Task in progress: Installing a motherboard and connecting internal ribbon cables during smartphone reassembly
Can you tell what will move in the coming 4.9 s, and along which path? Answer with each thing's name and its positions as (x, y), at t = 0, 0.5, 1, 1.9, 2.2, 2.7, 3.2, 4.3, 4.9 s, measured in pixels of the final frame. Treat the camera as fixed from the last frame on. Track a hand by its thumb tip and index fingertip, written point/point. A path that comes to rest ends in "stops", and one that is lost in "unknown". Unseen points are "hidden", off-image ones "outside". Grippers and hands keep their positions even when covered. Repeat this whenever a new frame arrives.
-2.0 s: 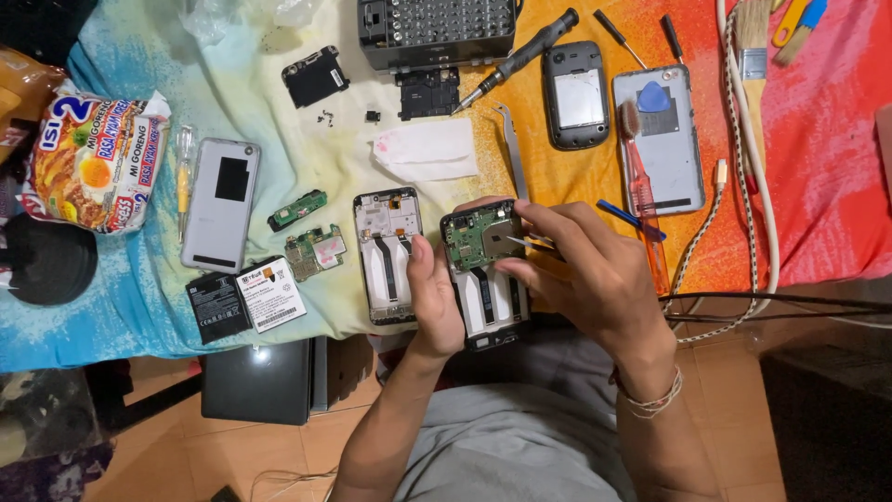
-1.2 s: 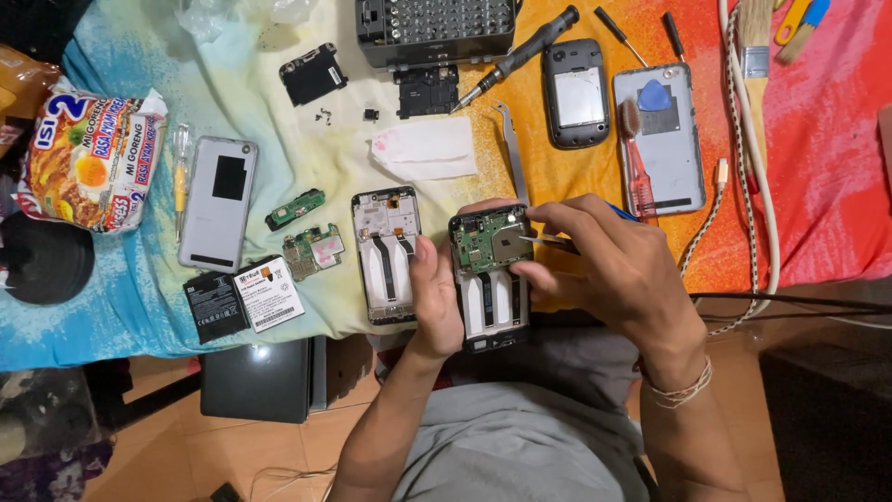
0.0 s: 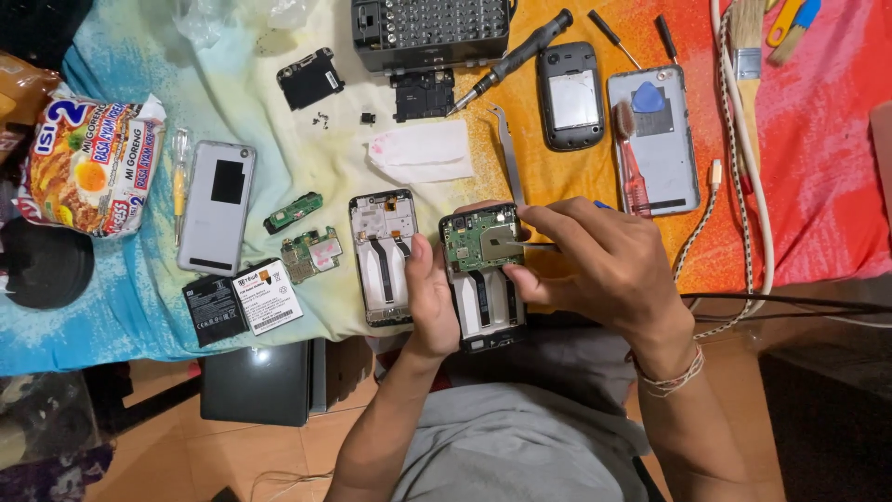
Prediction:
open black smartphone frame: (484, 278) (487, 282) (488, 283) (488, 283) (490, 284) (493, 292) stops
green motherboard with metal shield: (484, 240) (491, 244) (489, 245) (495, 262) (497, 263) (511, 249) (506, 228) (529, 209) (531, 212)
dark straight tweezers: (542, 245) (554, 241) (554, 244) hidden hidden hidden hidden (596, 186) (596, 187)
left hand: (433, 254)/(473, 214) (432, 251)/(502, 210) (431, 264)/(445, 229) (431, 255)/(443, 218) (432, 263)/(449, 225) (440, 260)/(467, 224) (482, 233)/(524, 205) (479, 242)/(535, 244) (479, 249)/(537, 250)
right hand: (506, 256)/(519, 215) (511, 265)/(529, 221) (509, 263)/(526, 224) (514, 279)/(536, 248) (515, 272)/(534, 247) (532, 273)/(544, 231) (544, 220)/(536, 233) (570, 188)/(558, 212) (571, 192)/(559, 219)

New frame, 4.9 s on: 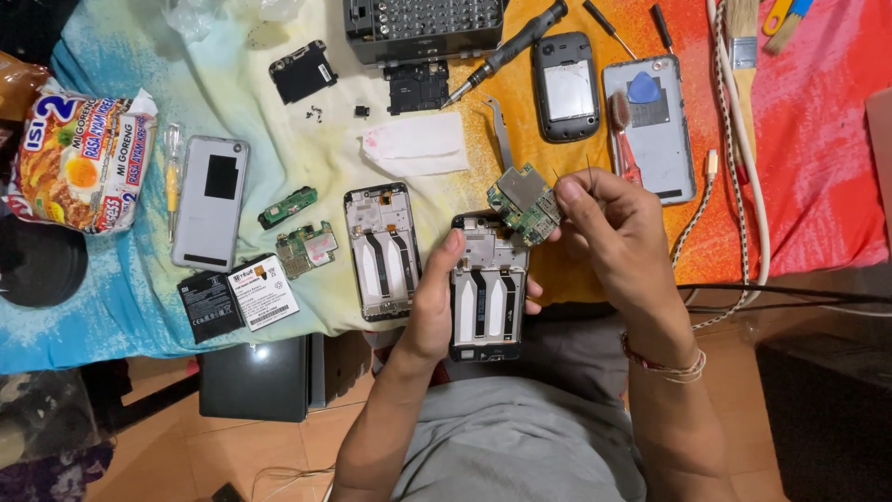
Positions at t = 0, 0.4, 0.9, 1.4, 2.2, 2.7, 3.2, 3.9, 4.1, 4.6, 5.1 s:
green motherboard with metal shield: (525, 204) (529, 206) (504, 253) (502, 269) (516, 290) (519, 291) (527, 294) (520, 266) (532, 265) (567, 224) (557, 233)
dark straight tweezers: (590, 177) (589, 211) (589, 260) (589, 263) (597, 273) (599, 274) (605, 274) (598, 266) (608, 263) (635, 253) (611, 270)
left hand: (472, 240)/(531, 240) (473, 235)/(529, 241) (471, 249)/(499, 215) (449, 273)/(471, 246) (452, 267)/(512, 214) (466, 283)/(510, 220) (486, 303)/(506, 217) (476, 279)/(511, 216) (469, 265)/(499, 205) (453, 248)/(497, 200) (457, 248)/(505, 205)
right hand: (565, 182)/(554, 210) (570, 203)/(562, 211) (527, 269)/(532, 252) (534, 289)/(549, 249) (539, 285)/(552, 276) (544, 280)/(553, 280) (546, 281)/(558, 282) (533, 285)/(549, 264) (554, 288)/(570, 262) (587, 247)/(616, 216) (563, 249)/(596, 223)

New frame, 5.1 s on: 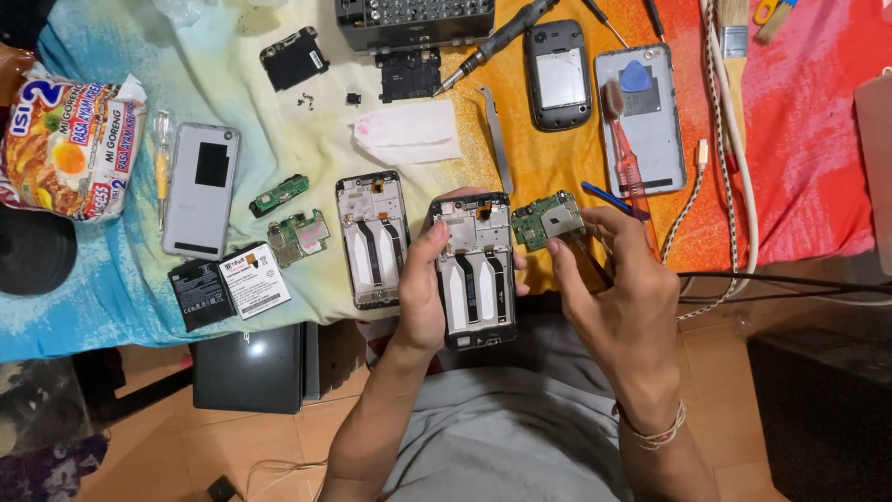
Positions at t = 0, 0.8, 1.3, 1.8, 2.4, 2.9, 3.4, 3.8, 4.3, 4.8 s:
open black smartphone frame: (474, 272) (456, 276) (452, 279) (457, 282) (448, 275) (463, 277) (464, 255) (469, 254) stops
green motherboard with metal shield: (548, 220) (537, 228) (537, 228) (537, 228) (536, 246) (571, 244) (571, 200) (576, 208) (581, 213) (580, 221)
dark straight tweezers: (599, 255) (568, 224) (572, 200) (549, 193) (542, 185) stops
left hand: (447, 234)/(495, 191) (411, 219)/(494, 203) (408, 224)/(491, 219) (412, 226)/(491, 222) (402, 225)/(473, 212) (419, 224)/(499, 214) (425, 218)/(496, 196) (431, 222)/(496, 201) (441, 228)/(503, 205) (450, 230)/(509, 207)
right hand: (553, 236)/(586, 210) (583, 225)/(570, 194) (567, 182)/(555, 176) (530, 263)/(520, 202) (496, 254)/(545, 230) (595, 256)/(590, 205) (616, 182)/(563, 153) (624, 197)/(584, 161) (632, 209)/(599, 184) (637, 222)/(603, 196)

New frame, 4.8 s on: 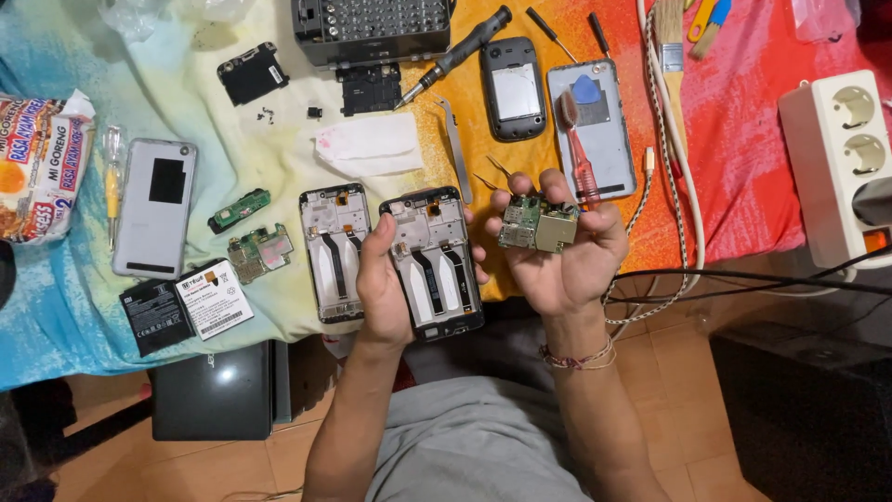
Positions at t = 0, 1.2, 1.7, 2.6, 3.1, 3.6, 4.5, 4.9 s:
open black smartphone frame: (432, 265) (442, 271) (440, 274) (445, 244) (441, 231) (434, 232) stops
green motherboard with metal shield: (538, 224) (540, 227) (553, 227) (538, 223) (535, 223) (497, 239) (284, 243) (271, 229)
white tissue with pink stain: (368, 145) (368, 145) (368, 145) (368, 145) (368, 145) (368, 145) (368, 145) (348, 149)
left hand: (411, 236)/(469, 212) (437, 255)/(468, 230) (453, 258)/(417, 195) (474, 269)/(403, 166) (466, 259)/(415, 168) (490, 279)/(471, 213) (303, 264)/(252, 225) (289, 249)/(234, 207)
right hand: (590, 223)/(559, 199) (590, 226)/(558, 203) (599, 227)/(574, 201) (586, 215)/(549, 192) (583, 215)/(546, 192) (545, 220)/(507, 196) (358, 178)/(335, 161) (336, 151)/(334, 147)

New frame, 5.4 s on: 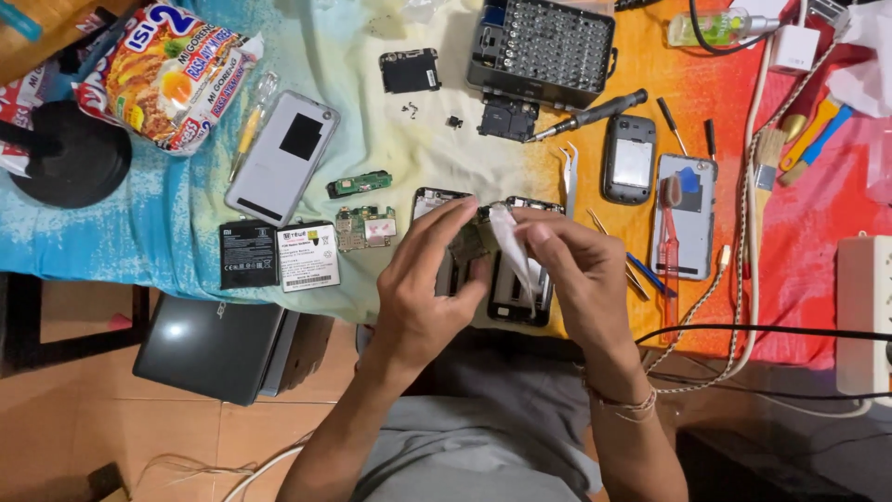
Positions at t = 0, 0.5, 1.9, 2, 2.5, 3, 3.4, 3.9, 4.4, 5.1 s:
green motherboard with metal shield: (477, 234) (537, 287) (574, 311) (578, 318) (590, 328) (580, 325) (582, 328) (576, 334) (575, 335) (562, 337)
white tissue with pink stain: (511, 248) (542, 298) (576, 307) (581, 312) (593, 320) (581, 331) (576, 336) (585, 318) (581, 333) (572, 347)
left hand: (481, 256)/(474, 206) (562, 317)/(541, 252) (591, 339)/(580, 281) (597, 350)/(584, 288) (606, 359)/(599, 298) (592, 356)/(586, 295) (598, 357)/(589, 298) (591, 367)/(582, 302) (590, 368)/(586, 299) (572, 368)/(568, 305)
right hand: (532, 231)/(516, 240) (568, 285)/(572, 270) (631, 324)/(611, 313) (613, 339)/(611, 313) (636, 335)/(628, 318) (623, 352)/(606, 341) (622, 351)/(605, 341) (630, 329)/(619, 324) (621, 352)/(605, 344) (609, 375)/(596, 366)

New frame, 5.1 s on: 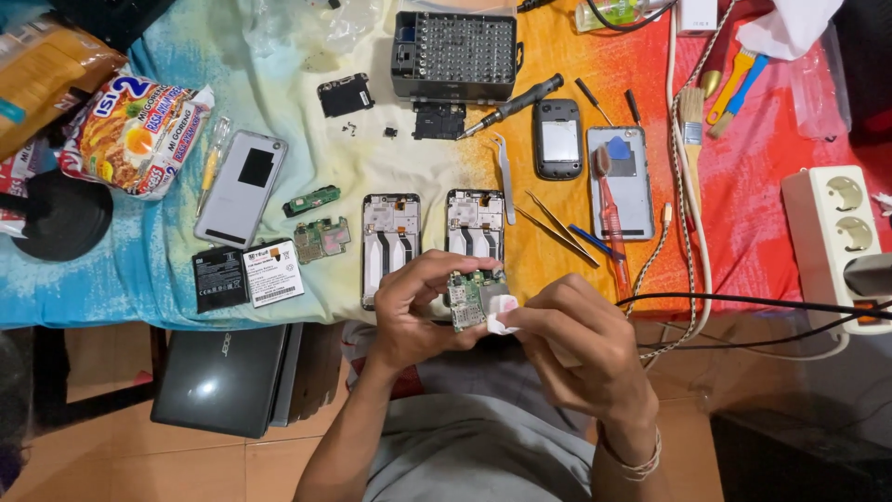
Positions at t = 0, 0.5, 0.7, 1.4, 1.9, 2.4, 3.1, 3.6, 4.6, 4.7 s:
green motherboard with metal shield: (477, 298) (436, 263) (448, 255) (475, 247) (475, 242) (474, 243) (452, 246) (443, 249) (441, 257) (440, 261)
white tissue with pink stain: (502, 312) (537, 245) (530, 232) (501, 205) (501, 200) (502, 213) (502, 211) (494, 214) (486, 205) (476, 202)
left hand: (492, 327)/(475, 267) (456, 285)/(418, 235) (470, 278)/(431, 234) (496, 269)/(465, 223) (489, 262)/(466, 220) (490, 263)/(463, 222) (465, 265)/(433, 224) (459, 268)/(426, 228) (456, 277)/(423, 236) (449, 279)/(423, 242)
right hand: (520, 324)/(505, 318) (553, 249)/(537, 243) (541, 235)/(530, 229) (520, 201)/(512, 200) (519, 205)/(515, 199) (513, 220)/(504, 210) (516, 219)/(506, 214) (513, 217)/(499, 212) (510, 200)/(498, 197) (495, 203)/(490, 196)

